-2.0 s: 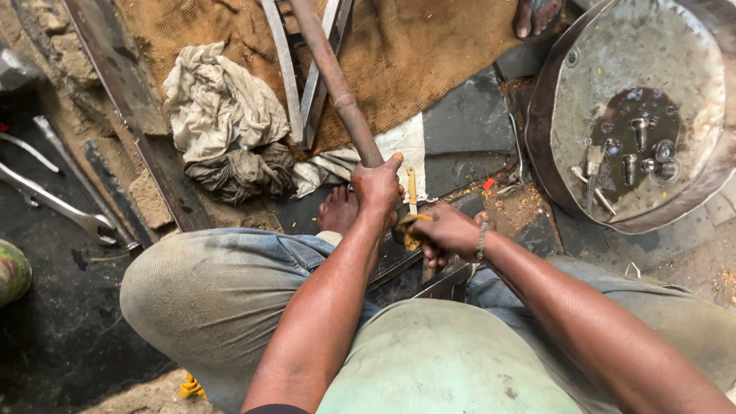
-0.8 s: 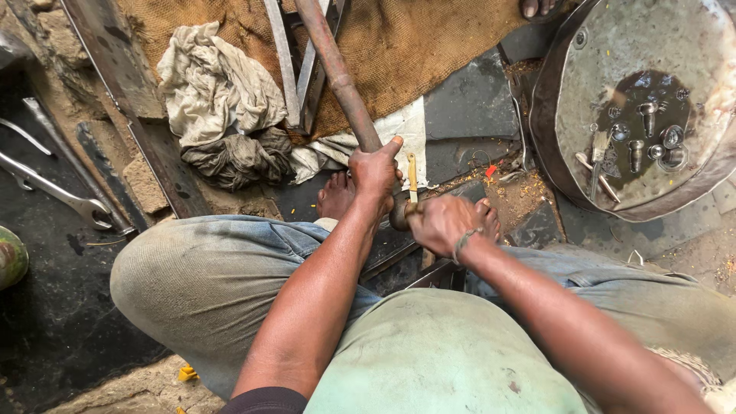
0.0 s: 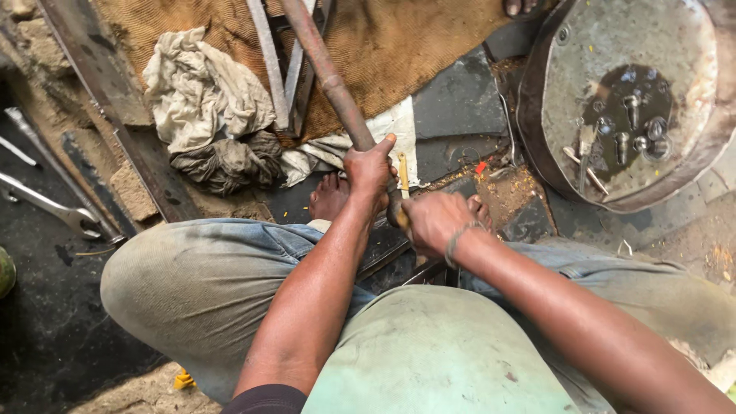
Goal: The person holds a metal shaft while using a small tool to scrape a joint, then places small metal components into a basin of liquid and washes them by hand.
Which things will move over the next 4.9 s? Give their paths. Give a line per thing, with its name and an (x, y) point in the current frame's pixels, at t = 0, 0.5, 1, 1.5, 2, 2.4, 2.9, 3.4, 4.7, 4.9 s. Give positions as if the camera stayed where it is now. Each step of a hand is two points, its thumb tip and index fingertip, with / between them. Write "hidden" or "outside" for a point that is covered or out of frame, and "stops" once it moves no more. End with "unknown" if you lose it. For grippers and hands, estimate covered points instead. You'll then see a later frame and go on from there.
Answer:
long rusty metal shaft with ring end: (332, 84) (334, 85) (332, 82) (333, 79) (339, 80) (340, 75) (343, 70) (342, 76) (338, 71) (336, 77)
small dirty yellow rag: (406, 219) (406, 215) (462, 167) (425, 199) (433, 198) (426, 200) (425, 201) (474, 176) (438, 223) (438, 223)
small knife with yellow handle: (404, 177) (404, 177) (404, 177) (404, 177) (404, 177) (404, 177) (404, 177) (404, 177) (439, 190) (445, 189)
left hand: (392, 136)/(386, 150) (395, 135)/(389, 150) (394, 135)/(387, 146) (393, 135)/(385, 144) (391, 131)/(390, 140) (385, 138)/(385, 141) (390, 147)/(394, 158) (385, 124)/(383, 145) (361, 112)/(387, 136) (368, 113)/(388, 142)
right hand: (413, 218)/(411, 211) (431, 216)/(419, 209) (474, 194)/(476, 190) (435, 198)/(427, 193) (419, 207)/(413, 194) (417, 199)/(408, 191) (415, 199)/(411, 190) (463, 179)/(470, 178) (442, 191)/(436, 182) (437, 189)/(429, 182)

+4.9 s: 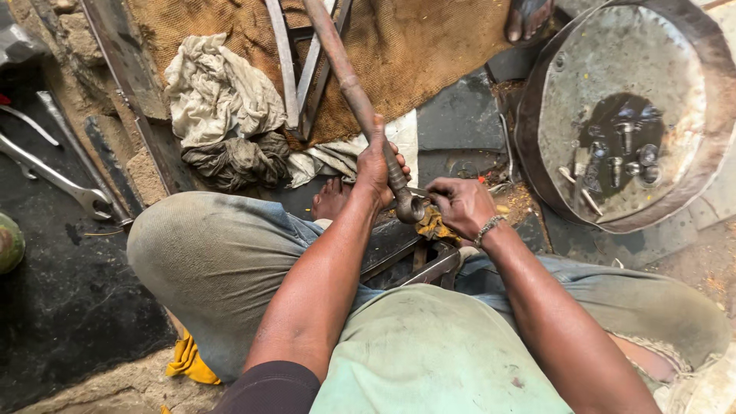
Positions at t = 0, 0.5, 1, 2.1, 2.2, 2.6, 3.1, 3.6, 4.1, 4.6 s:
long rusty metal shaft with ring end: (350, 84) (357, 83) (357, 84) (361, 86) (362, 84) (363, 84) (363, 88) (372, 111) (383, 110) (397, 81)
small knife with yellow handle: (443, 197) (475, 200) (473, 184) (465, 172) (468, 179) (472, 193) (473, 187) (445, 202) (450, 212) (509, 193)
left hand: (377, 119)/(392, 149) (395, 126)/(395, 150) (394, 129)/(394, 154) (402, 132)/(402, 153) (403, 132)/(402, 155) (405, 129)/(402, 153) (400, 131)/(399, 155) (398, 127)/(399, 153) (407, 126)/(410, 150) (448, 116)/(444, 132)
right hand: (437, 196)/(429, 188) (429, 200)/(423, 195) (428, 202)/(423, 194) (419, 195)/(411, 193) (421, 195)/(416, 196) (432, 210)/(425, 211) (436, 203)/(424, 197) (448, 204)/(436, 194) (444, 208)/(440, 198) (481, 192)/(483, 184)

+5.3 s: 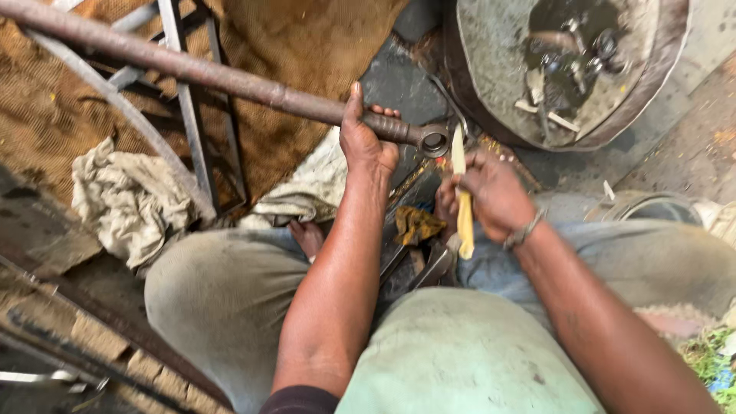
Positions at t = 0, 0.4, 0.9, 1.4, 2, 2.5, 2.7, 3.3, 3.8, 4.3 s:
long rusty metal shaft with ring end: (247, 87) (246, 82) (245, 80) (246, 79) (243, 77) (241, 77) (244, 76) (246, 77) (250, 69) (252, 72)
small knife with yellow handle: (462, 191) (448, 173) (432, 175) (432, 186) (461, 159) (489, 104) (485, 123) (488, 153) (481, 151) (475, 146)
left hand: (353, 86)/(363, 104) (357, 84)/(367, 99) (358, 83)/(368, 95) (359, 81)/(368, 93) (363, 84)/(367, 92) (361, 82)/(366, 98) (361, 82)/(368, 96) (362, 83)/(368, 97) (374, 91)/(365, 95) (376, 106)/(364, 107)
right hand: (455, 169)/(450, 168) (445, 158)/(441, 152) (421, 162)/(414, 167) (428, 175)/(423, 180) (457, 146)/(461, 143) (437, 116)/(447, 117) (446, 154)/(442, 161) (441, 154)/(450, 160) (435, 149)/(449, 152) (432, 142)/(434, 139)

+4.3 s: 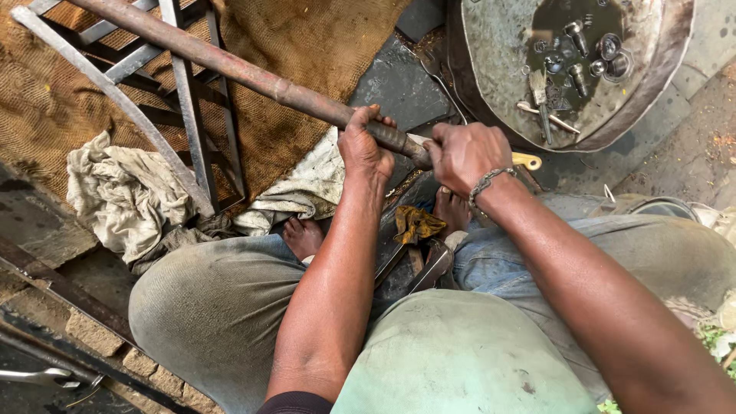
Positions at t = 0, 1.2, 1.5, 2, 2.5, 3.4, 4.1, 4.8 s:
long rusty metal shaft with ring end: (253, 77) (257, 79) (260, 79) (261, 79) (265, 80) (269, 78) (266, 79) (272, 78)
small knife with yellow handle: (474, 151) (468, 163) (482, 156) (496, 152) (454, 191) (443, 196) (429, 198) (423, 201)
right hand: (432, 147)/(433, 144) (424, 151)/(435, 156) (436, 154)/(446, 156) (446, 151)/(460, 155) (444, 169)/(450, 171) (435, 166)/(434, 177) (415, 170)/(411, 181) (420, 171)/(419, 187)

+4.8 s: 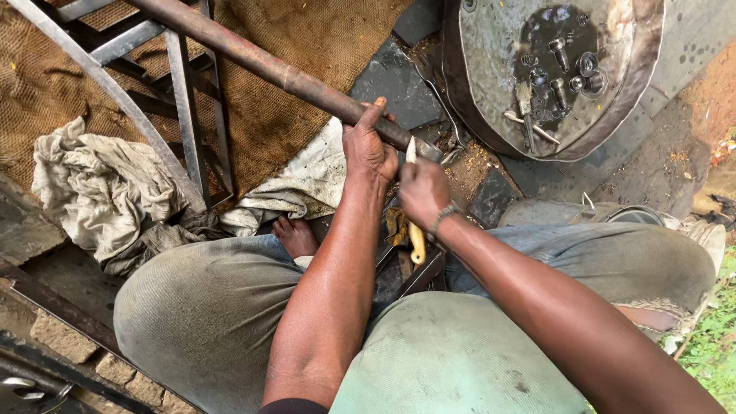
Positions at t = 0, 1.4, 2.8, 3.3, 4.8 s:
small knife with yellow handle: (414, 200) (420, 200) (424, 224) (472, 164) (476, 175)
right hand: (412, 170)/(411, 186) (405, 170)/(400, 179) (391, 189)/(397, 212) (443, 153)/(433, 147) (433, 160)/(431, 160)

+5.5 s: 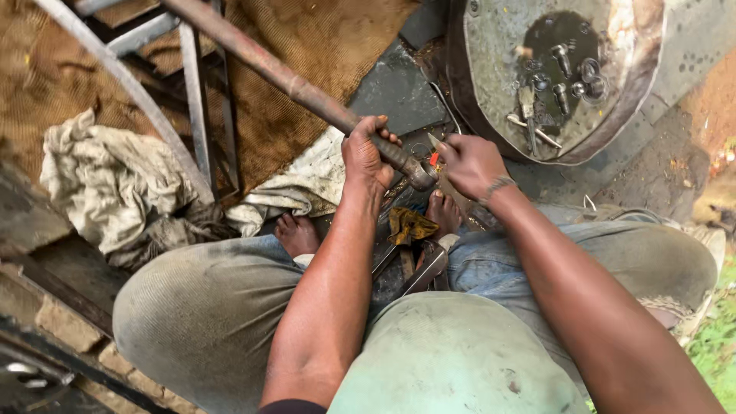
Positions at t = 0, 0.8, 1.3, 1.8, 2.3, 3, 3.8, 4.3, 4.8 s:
long rusty metal shaft with ring end: (281, 76) (282, 79) (275, 85) (271, 74) (273, 80) (265, 90) (242, 82) (248, 91) (239, 82)
small knife with yellow handle: (460, 164) (479, 170) (470, 165) (459, 187) (492, 173) (491, 139) (433, 148) (415, 120) (417, 152)
left hand: (380, 122)/(380, 121) (374, 122)/(376, 123) (358, 111)/(363, 129) (348, 106)/(370, 120) (359, 101)/(370, 127) (352, 115)/(363, 139) (359, 131)/(360, 141) (358, 124)/(347, 133) (302, 138)/(317, 135)
right hand: (438, 147)/(447, 156) (444, 173)/(439, 168) (438, 162)/(441, 161) (446, 158)/(438, 157) (458, 175)/(455, 175) (454, 170)/(444, 166) (422, 145)/(422, 146) (397, 121)/(400, 119) (406, 157)/(412, 151)

